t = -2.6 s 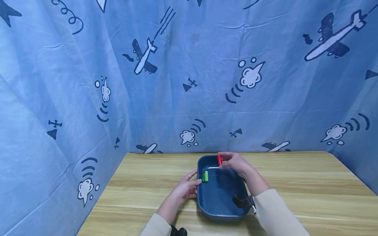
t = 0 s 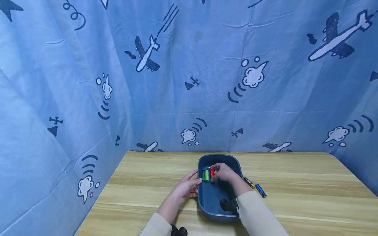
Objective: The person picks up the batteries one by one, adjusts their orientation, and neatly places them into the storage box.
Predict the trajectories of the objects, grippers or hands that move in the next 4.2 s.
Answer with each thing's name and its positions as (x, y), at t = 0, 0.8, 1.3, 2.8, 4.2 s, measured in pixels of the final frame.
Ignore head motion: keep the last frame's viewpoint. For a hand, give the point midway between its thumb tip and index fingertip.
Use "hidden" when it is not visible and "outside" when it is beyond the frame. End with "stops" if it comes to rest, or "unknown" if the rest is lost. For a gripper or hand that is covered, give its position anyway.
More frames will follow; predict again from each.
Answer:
right hand: (217, 173) (216, 176) (215, 176) (264, 186) (268, 187)

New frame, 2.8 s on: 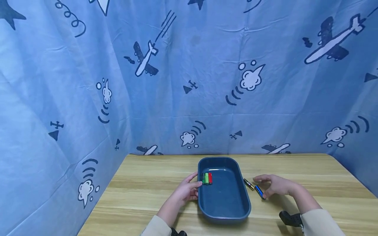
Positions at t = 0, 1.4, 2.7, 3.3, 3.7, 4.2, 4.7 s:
blue battery: (260, 191) (261, 186) (252, 166) (246, 163) (240, 161) (233, 160) (228, 162)
right hand: (263, 187) (267, 189) (258, 168) (252, 165) (245, 163) (239, 162) (234, 164)

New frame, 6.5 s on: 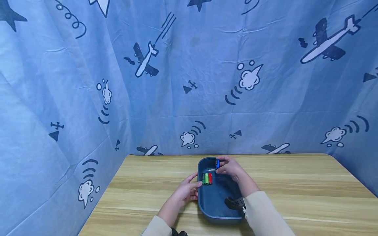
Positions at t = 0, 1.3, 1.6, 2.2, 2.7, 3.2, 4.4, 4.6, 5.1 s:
blue battery: (218, 164) (214, 177) stops
black and gold battery: (249, 184) (249, 184) (249, 184) (249, 184) (249, 184) (249, 184) (249, 181) (248, 176) (247, 167)
right hand: (223, 165) (220, 178) (219, 178) (219, 177) (231, 157) (256, 179) (254, 182) (254, 178) (251, 168)

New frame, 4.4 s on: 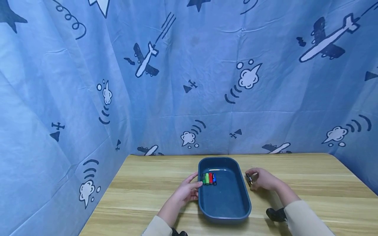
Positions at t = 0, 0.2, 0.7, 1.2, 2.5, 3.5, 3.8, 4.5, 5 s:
black and gold battery: (249, 180) (249, 176) (247, 166) (238, 160) (223, 159) (220, 165) (219, 169) (218, 178) (218, 177)
right hand: (255, 182) (255, 177) (252, 167) (243, 160) (227, 159) (225, 165) (224, 169) (223, 178) (223, 178)

